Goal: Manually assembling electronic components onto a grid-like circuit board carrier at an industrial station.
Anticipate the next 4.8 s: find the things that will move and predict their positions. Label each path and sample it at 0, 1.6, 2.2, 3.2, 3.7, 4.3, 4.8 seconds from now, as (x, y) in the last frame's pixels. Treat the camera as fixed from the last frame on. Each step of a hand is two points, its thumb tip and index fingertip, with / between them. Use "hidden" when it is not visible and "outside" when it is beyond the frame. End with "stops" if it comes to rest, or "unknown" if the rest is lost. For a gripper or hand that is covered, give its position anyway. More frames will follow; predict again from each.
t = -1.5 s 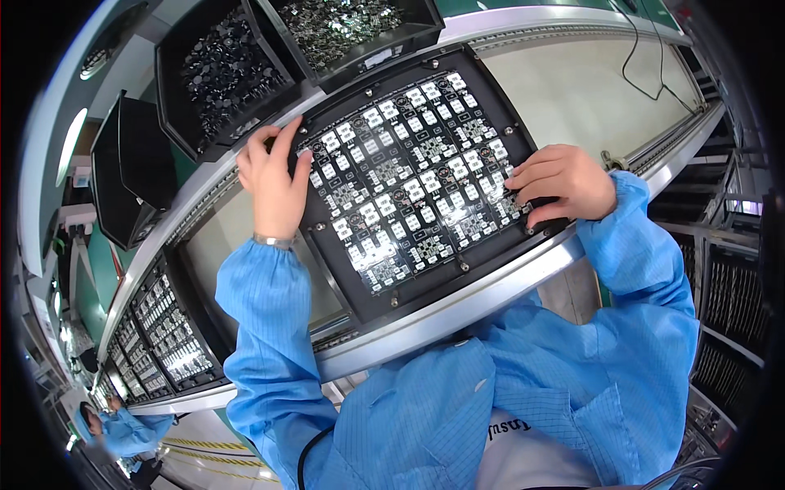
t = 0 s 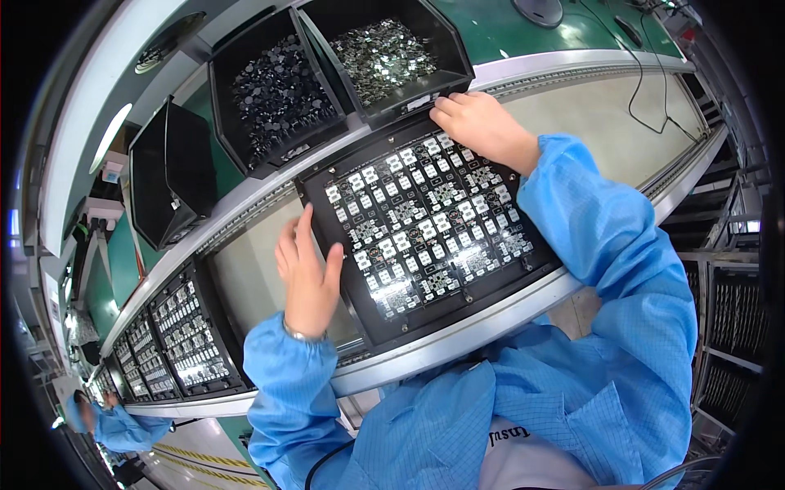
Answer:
small wire coil component: hidden (377, 176) (369, 178) (364, 188) stops
small black round component: hidden (272, 147) (352, 213) (356, 182) (365, 176) (365, 176) hidden
left hand: (335, 249)/(311, 208) (265, 159)/(267, 147) (344, 220)/(352, 208) (351, 188)/(354, 176) (357, 184)/(364, 174) (352, 187)/(362, 176) (318, 218)/(325, 182)
right hand: (455, 128)/(442, 116) (392, 172)/(381, 171) (385, 174)/(379, 167) (366, 81)/(369, 69) (376, 95)/(370, 87) (377, 94)/(370, 89) (382, 83)/(380, 80)

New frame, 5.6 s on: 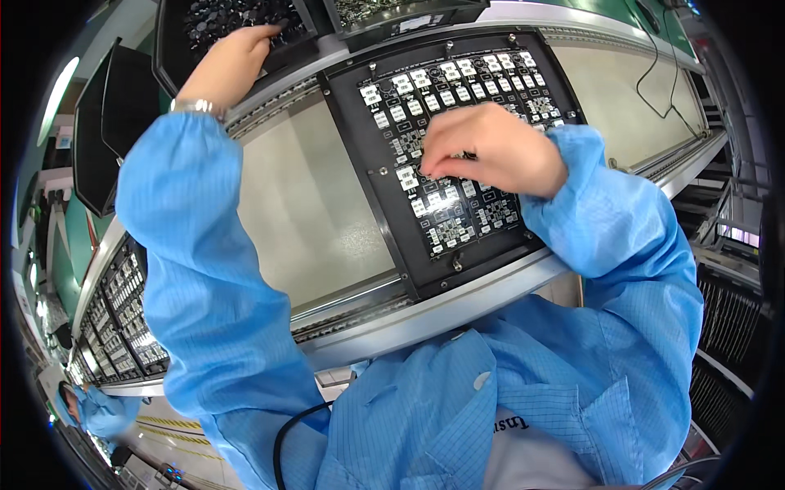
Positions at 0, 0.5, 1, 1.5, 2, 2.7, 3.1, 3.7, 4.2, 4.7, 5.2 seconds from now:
small wire coil component: (424, 174) (427, 175) (398, 178) stops
small black round component: hidden (282, 31) (334, 108) (409, 176) (409, 177) (410, 180) (400, 188) stops
small black round component: hidden hidden hidden hidden hidden hidden hidden (274, 32) (287, 38) (341, 67) (330, 67)
small wire coil component: hidden hidden hidden hidden hidden hidden hidden hidden (382, 180) (407, 169) (426, 163)
left hand: (258, 39)/(269, 19) (280, 29)/(277, 26) (317, 116)/(339, 87) (394, 186)/(405, 165) (388, 182)/(399, 171) (381, 190)/(399, 179) (325, 96)/(338, 78) (261, 38)/(269, 26) (286, 41)/(277, 33) (338, 75)/(339, 56) (319, 70)/(339, 62)
right hand: (437, 171)/(431, 166) (441, 176)/(438, 172) (431, 101)/(423, 85) (386, 5)/(380, 4) outside outside (414, 74)/(400, 73) (408, 48)/(394, 33) (403, 179)/(386, 177) (425, 169)/(410, 166) (416, 174)/(403, 171)

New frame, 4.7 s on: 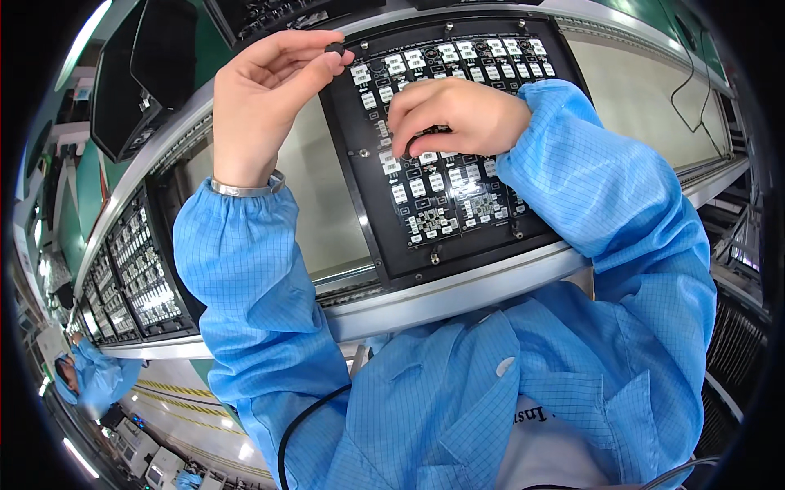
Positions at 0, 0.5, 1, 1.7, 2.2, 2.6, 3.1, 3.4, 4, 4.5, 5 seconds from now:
small black round component: (335, 50) (325, 50) (334, 57) (383, 55) (403, 56) (397, 54) (401, 62) hidden hidden hidden hidden
small wire coil component: (404, 154) (424, 150) (445, 146) (445, 146) hidden hidden hidden hidden hidden hidden hidden
small wire coil component: hidden hidden hidden hidden hidden hidden hidden outside (432, 144) (422, 144) (435, 145)
small black round component: hidden hidden hidden hidden hidden hidden hidden hidden hidden (338, 56) (369, 118)
left hand: (331, 58)/(334, 39) (313, 53)/(335, 45) (323, 67)/(335, 45) (379, 58)/(390, 42) (397, 58)/(403, 44) (388, 61)/(395, 48) (388, 64)/(400, 53) (332, 6)/outside outside (339, 61)/(343, 37) (366, 126)/(375, 102)
right hand: (420, 156)/(404, 152) (411, 160)/(397, 155) outside outside outside outside outside (496, 3)/(482, 1) (449, 148)/(435, 143) (439, 153)/(423, 139) outside

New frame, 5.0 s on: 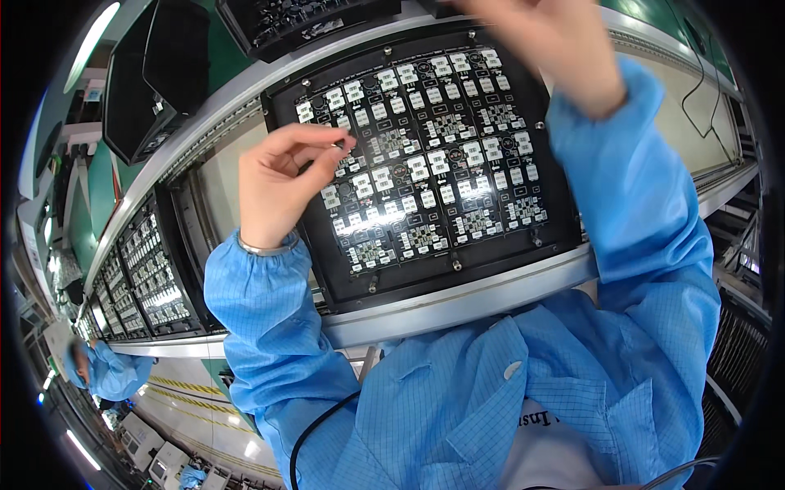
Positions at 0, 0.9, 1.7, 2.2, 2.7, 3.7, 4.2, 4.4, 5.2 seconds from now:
small black round component: (341, 146) (388, 173) (395, 164) (398, 173) (398, 173) hidden hidden hidden hidden
small black round component: hidden hidden hidden hidden outside (418, 56) (416, 59) (410, 61) (420, 66)
left hand: (335, 155)/(343, 133) (380, 182)/(389, 163) (353, 189)/(381, 169) outside outside (408, 56)/(419, 55) (409, 67)/(416, 51) (403, 69)/(411, 51) (409, 71)/(419, 57)
right hand: outside outside outside (428, 66)/(416, 65) (432, 62)/(420, 46) outside outside outside outside

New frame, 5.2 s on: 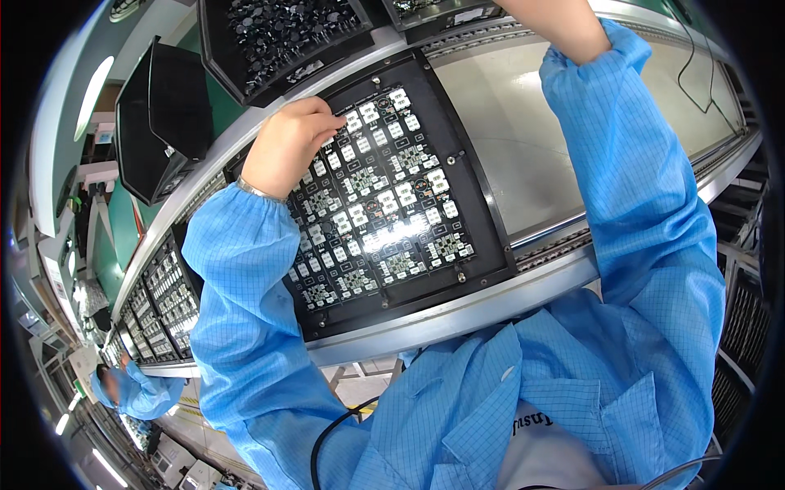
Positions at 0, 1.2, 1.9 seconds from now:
left hand: (332, 135)/(339, 119) (293, 37)/(292, 38) (301, 30)/(306, 18)
right hand: outside (386, 202)/(353, 188) outside

